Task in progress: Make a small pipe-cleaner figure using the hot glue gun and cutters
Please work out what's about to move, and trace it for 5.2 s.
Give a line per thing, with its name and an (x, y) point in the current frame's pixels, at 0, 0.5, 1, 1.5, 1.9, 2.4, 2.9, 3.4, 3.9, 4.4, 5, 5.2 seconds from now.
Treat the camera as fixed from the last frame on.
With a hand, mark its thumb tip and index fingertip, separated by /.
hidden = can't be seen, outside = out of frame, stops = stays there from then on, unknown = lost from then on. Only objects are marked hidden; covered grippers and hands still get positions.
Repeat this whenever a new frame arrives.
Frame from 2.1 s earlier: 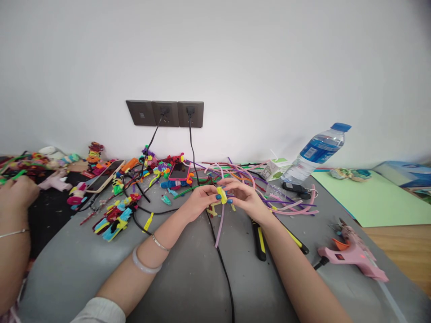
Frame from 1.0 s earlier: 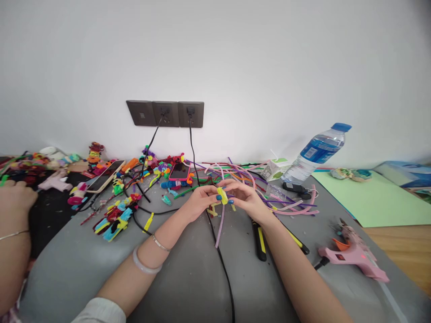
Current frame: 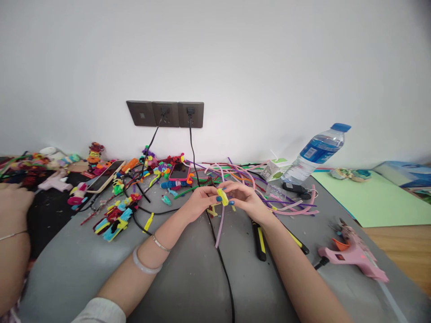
small yellow pipe-cleaner figure: (222, 196) (218, 190) (213, 182) (214, 183) (214, 183) (215, 185) (216, 185) (217, 186) (219, 188) (220, 190) (223, 196) (223, 196)
short yellow pipe-cleaner piece: hidden (216, 203) (216, 205) (229, 184) (234, 178) (224, 189) (225, 185) (231, 181) (231, 184) (233, 185) (231, 191) (230, 197)
left hand: (223, 197)/(222, 198) (218, 191)/(218, 187) (214, 184)/(212, 181) (214, 185)/(212, 182) (215, 184)/(213, 182) (216, 186)/(215, 185) (216, 186)/(216, 185) (218, 187)/(216, 186) (219, 188)/(218, 186) (220, 190)/(220, 188) (223, 196)/(223, 193) (223, 196)/(223, 194)
right hand: (229, 200)/(224, 193) (234, 190)/(226, 186) (216, 204)/(211, 204) (228, 186)/(228, 183) (231, 183)/(235, 187) (227, 188)/(228, 188) (228, 188)/(228, 188) (233, 184)/(232, 186) (233, 182)/(227, 178) (237, 180)/(238, 180) (236, 188)/(235, 188) (234, 192)/(235, 193)

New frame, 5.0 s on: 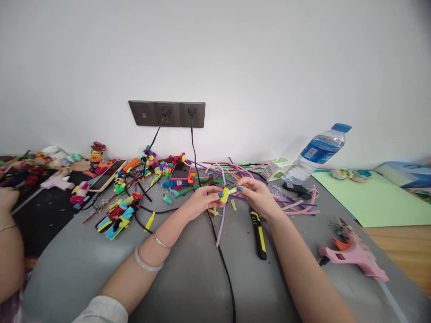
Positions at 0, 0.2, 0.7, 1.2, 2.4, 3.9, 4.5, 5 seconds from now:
right hand: (237, 187)/(236, 187) (235, 191)/(236, 193) (234, 193)/(233, 193) (232, 192)/(233, 193) (229, 193)/(228, 192) (229, 190)/(227, 191) (228, 191)/(227, 193) (234, 186)/(230, 184)

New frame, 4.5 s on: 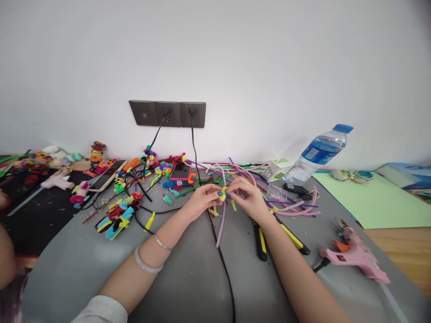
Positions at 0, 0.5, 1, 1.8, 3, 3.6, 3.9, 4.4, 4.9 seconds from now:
right hand: (229, 192)/(227, 194) (235, 187)/(230, 184) (230, 192)/(225, 190) stops

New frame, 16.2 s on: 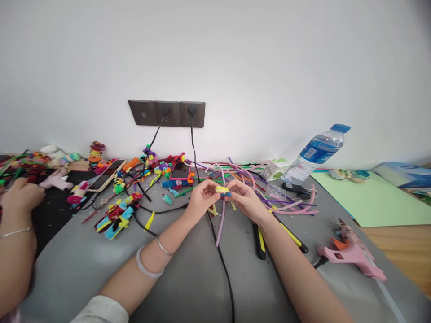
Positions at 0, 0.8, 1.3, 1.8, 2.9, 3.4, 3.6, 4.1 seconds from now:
pink hot glue gun: (352, 255) (352, 255) (352, 255) (356, 254) (342, 224) (311, 207) (307, 193) (268, 193)
right hand: (227, 193)/(227, 190) (230, 189)/(225, 184) (318, 215)/(307, 211) (339, 250)/(333, 250) (321, 238)/(314, 230) (304, 220)/(294, 216) (310, 199)/(288, 204) (271, 197)/(256, 208)

